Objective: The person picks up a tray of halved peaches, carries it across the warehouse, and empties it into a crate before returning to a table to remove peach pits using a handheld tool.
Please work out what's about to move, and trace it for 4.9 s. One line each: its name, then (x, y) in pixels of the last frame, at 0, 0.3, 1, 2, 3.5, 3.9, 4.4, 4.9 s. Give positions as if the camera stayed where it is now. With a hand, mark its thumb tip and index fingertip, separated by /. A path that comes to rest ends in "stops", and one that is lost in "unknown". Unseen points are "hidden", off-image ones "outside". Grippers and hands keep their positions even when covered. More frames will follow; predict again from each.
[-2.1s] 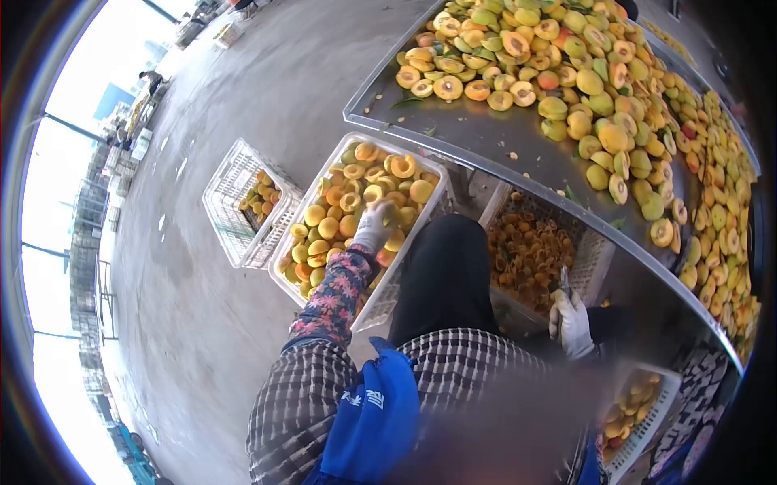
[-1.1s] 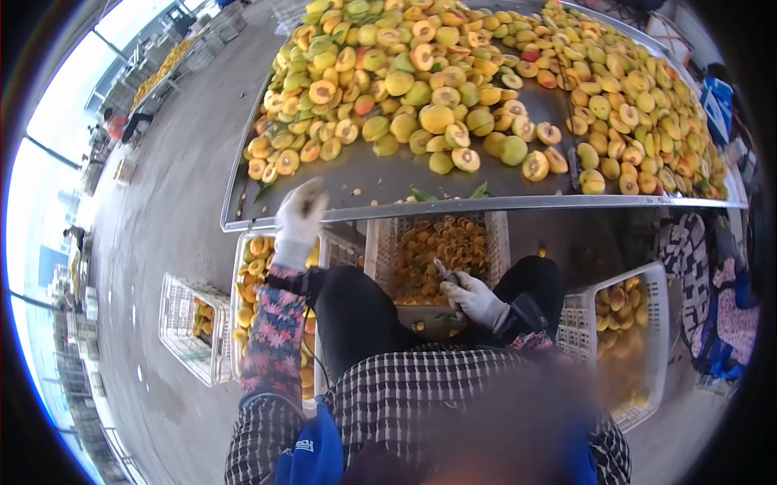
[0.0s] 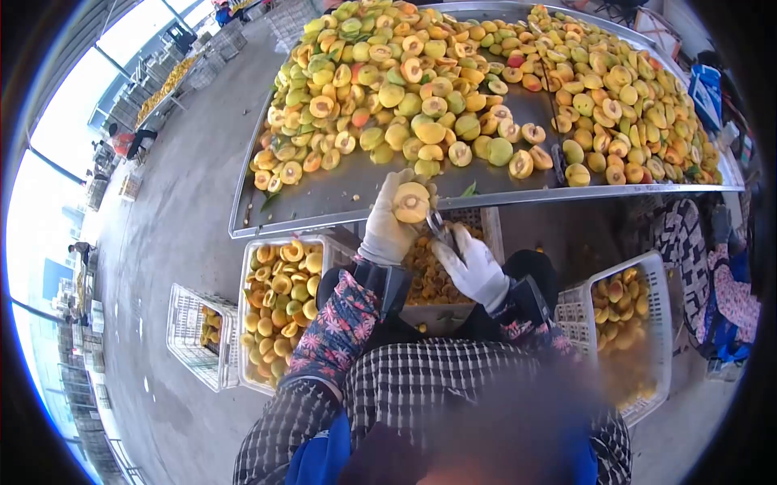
metal pitting tool: (438, 227) (430, 237) (433, 241) (430, 260) (444, 265) (427, 274) (420, 276) (457, 270)
yellow peach half with pit: (410, 202) (411, 215) (417, 221) (421, 235) (302, 268) (277, 349) hidden hidden
left hand: (390, 175)/(409, 174) (382, 181)/(408, 190) (386, 184)/(412, 198) (409, 194)/(430, 221) (293, 260)/(294, 248) (284, 351)/(272, 343) (308, 366)/(303, 360) (264, 368)/(263, 368)
right hand: (440, 251)/(445, 237) (428, 246)/(439, 232) (428, 255)/(439, 241) (425, 269)/(429, 256) (452, 271)/(448, 282) (433, 276)/(432, 288) (428, 277)/(435, 293) (453, 281)/(458, 267)

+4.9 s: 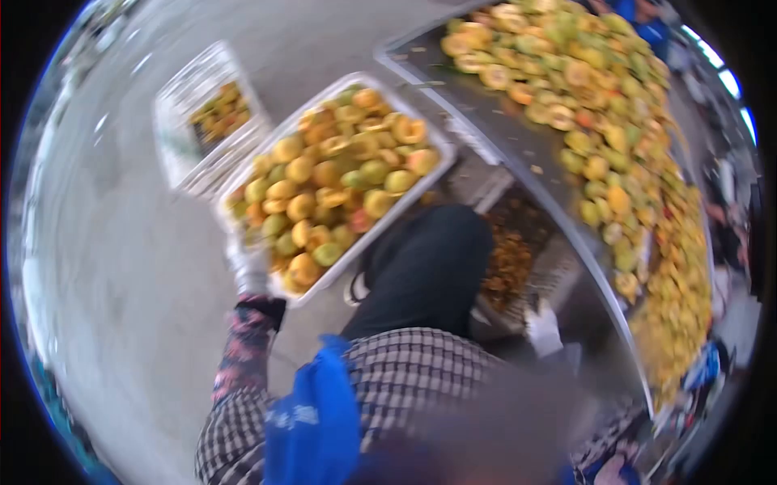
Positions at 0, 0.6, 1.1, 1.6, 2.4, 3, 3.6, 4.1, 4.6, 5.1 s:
white crate full of peach halves: (334, 188) (332, 175) (373, 141) (319, 200) (338, 188) (316, 201) (305, 214) (220, 294) (185, 352) (153, 347)
left hand: (272, 224)/(266, 219) (284, 211)/(290, 209) (379, 164)/(376, 166) (268, 209)/(265, 210) (242, 233)/(241, 237) (243, 229)/(241, 235) (272, 225)/(278, 226) (171, 315)/(176, 309) (142, 370)/(144, 366) (147, 385)/(146, 380)
right hand: (527, 308)/(534, 299) (589, 226)/(594, 222) (564, 184)/(570, 178) (508, 137)/(512, 148) (500, 133)/(502, 143) (319, 294)/(320, 287) (192, 417)/(188, 412) (185, 411)/(185, 413) (195, 342)/(214, 344) (157, 306)/(164, 303)

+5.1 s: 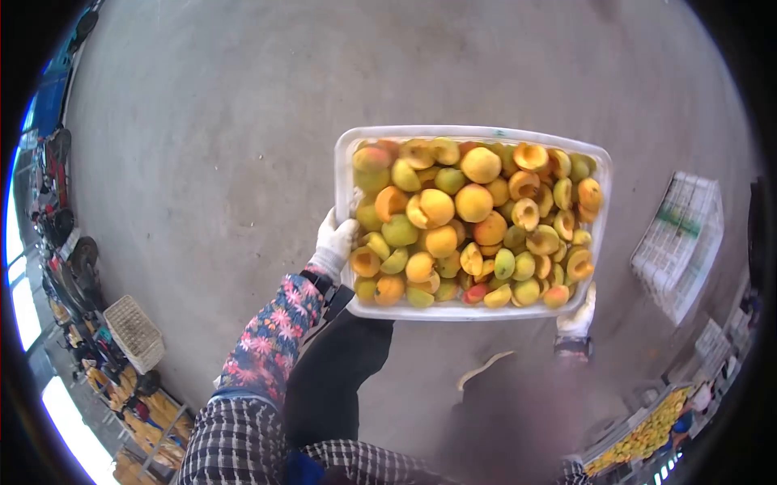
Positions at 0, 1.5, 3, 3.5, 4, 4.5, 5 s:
white crate full of peach halves: (471, 224) (418, 178) (371, 147) stops
yellow pitted peach half: hidden (360, 306) (555, 361) (670, 390) (633, 443) (626, 439) (606, 456)
left hand: (354, 223)/(353, 205) (350, 312)/(341, 299) (563, 367)/(558, 345) (673, 395)/(671, 381) (633, 447)/(632, 438) (624, 444)/(622, 436) (599, 461)/(597, 453)
right hand: (594, 284)/(581, 268) (535, 35)/(521, 16) (655, 287)/(658, 290) (567, 396)/(560, 395) (528, 456)/(515, 452) (497, 463)/(490, 454) (506, 373)/(494, 358)

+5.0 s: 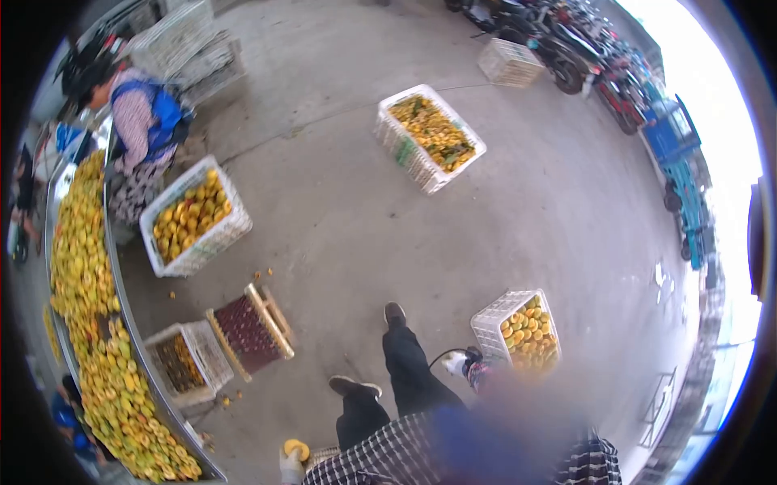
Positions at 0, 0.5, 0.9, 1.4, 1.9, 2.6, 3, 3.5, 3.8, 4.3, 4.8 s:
empty white plastic crate: (510, 63) (510, 63) (510, 63) (510, 63) (510, 63) (510, 63) (510, 63) (515, 65) (518, 70) (523, 74) (525, 74)
yellow pitted peach half: (295, 451) (311, 374) (332, 332) (374, 185) (512, 141) (475, 61) (488, 42) (525, 40) (526, 40) stops
left hand: (298, 445)/(290, 437) (315, 373)/(300, 364) (340, 327)/(329, 330) (381, 178)/(364, 183) (516, 138)/(508, 136) (477, 59)/(470, 58) (490, 39)/(477, 41) (523, 41)/(518, 46) (526, 39)/(522, 44) stops
right hand: (438, 362)/(445, 356) (513, 286)/(512, 291) (471, 176)/(472, 182) (505, 128)/(505, 133) (598, 135)/(597, 139) (555, 73)/(555, 77) (518, 38)/(519, 41) (500, 34)/(496, 33) (506, 42)/(502, 40) (518, 48)/(515, 48) (516, 48)/(515, 49)

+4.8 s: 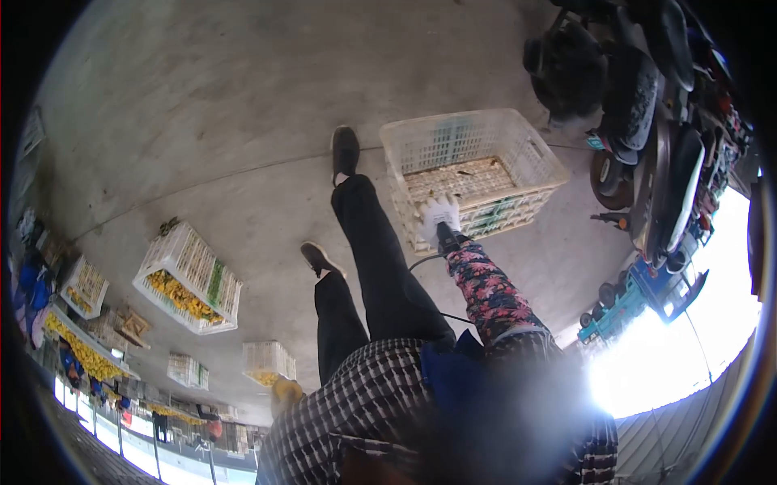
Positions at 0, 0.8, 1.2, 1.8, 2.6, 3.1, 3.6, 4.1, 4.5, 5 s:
empty white plastic crate: (471, 177) (477, 176) (433, 149) (126, 401) (201, 418) (203, 408) (185, 403) (169, 381) (158, 356) (161, 352)
yellow pitted peach half: (287, 390) (296, 375) (322, 342) (343, 321) (309, 343) (214, 395) (189, 367) (158, 352) stops
left hand: (288, 388)/(279, 378) (299, 383)/(291, 372) (308, 386)/(300, 376) (332, 412)/(328, 407) (289, 417)/(286, 416) (222, 462)/(221, 461) (190, 434)/(188, 431) (173, 413)/(171, 409) (164, 392)/(163, 389) (165, 396)/(163, 390)
right hand: (414, 219)/(420, 207) (425, 218)/(434, 219) (475, 219)/(478, 209) outside (200, 459)/(199, 458) (191, 442)/(190, 439) (181, 436)/(180, 436) (162, 411)/(161, 410) (155, 387)/(152, 385) (158, 380)/(154, 375)

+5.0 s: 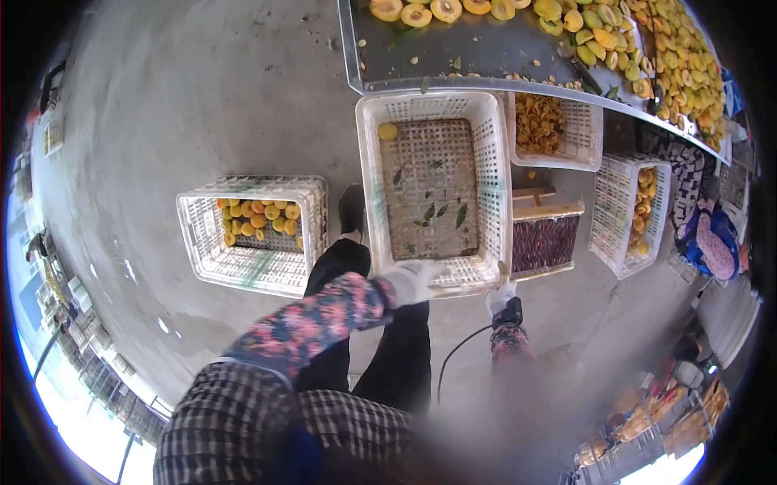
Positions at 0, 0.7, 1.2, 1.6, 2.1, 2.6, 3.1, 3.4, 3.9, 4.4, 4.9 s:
empty white plastic crate: (435, 192) (445, 177) stops
orange-red peach half: hidden hidden outside (391, 2) (331, 18) (336, 53) hidden hidden hidden hidden hidden
green-skinned peach half: hidden outside outside outside (345, 15) (334, 40) hidden hidden hidden hidden hidden
left hand: (438, 291)/(445, 268) (278, 166)/(278, 155) (372, 17)/outside (391, 12)/outside (323, 16)/(342, 14) (338, 50)/(369, 56) (385, 44)/(390, 41) (415, 3)/outside (314, 25)/(314, 27) (457, 2)/outside (480, 69)/(475, 58)
right hand: (498, 289)/(503, 265) (500, 87)/(504, 76) (490, 53)/(495, 58) (505, 75)/(518, 75) (522, 98)/(541, 97) (489, 56)/(487, 59) (491, 59)/(496, 66) (487, 69)/(495, 66) (476, 65)/(476, 57) (493, 52)/(500, 41) (576, 83)/(577, 84)

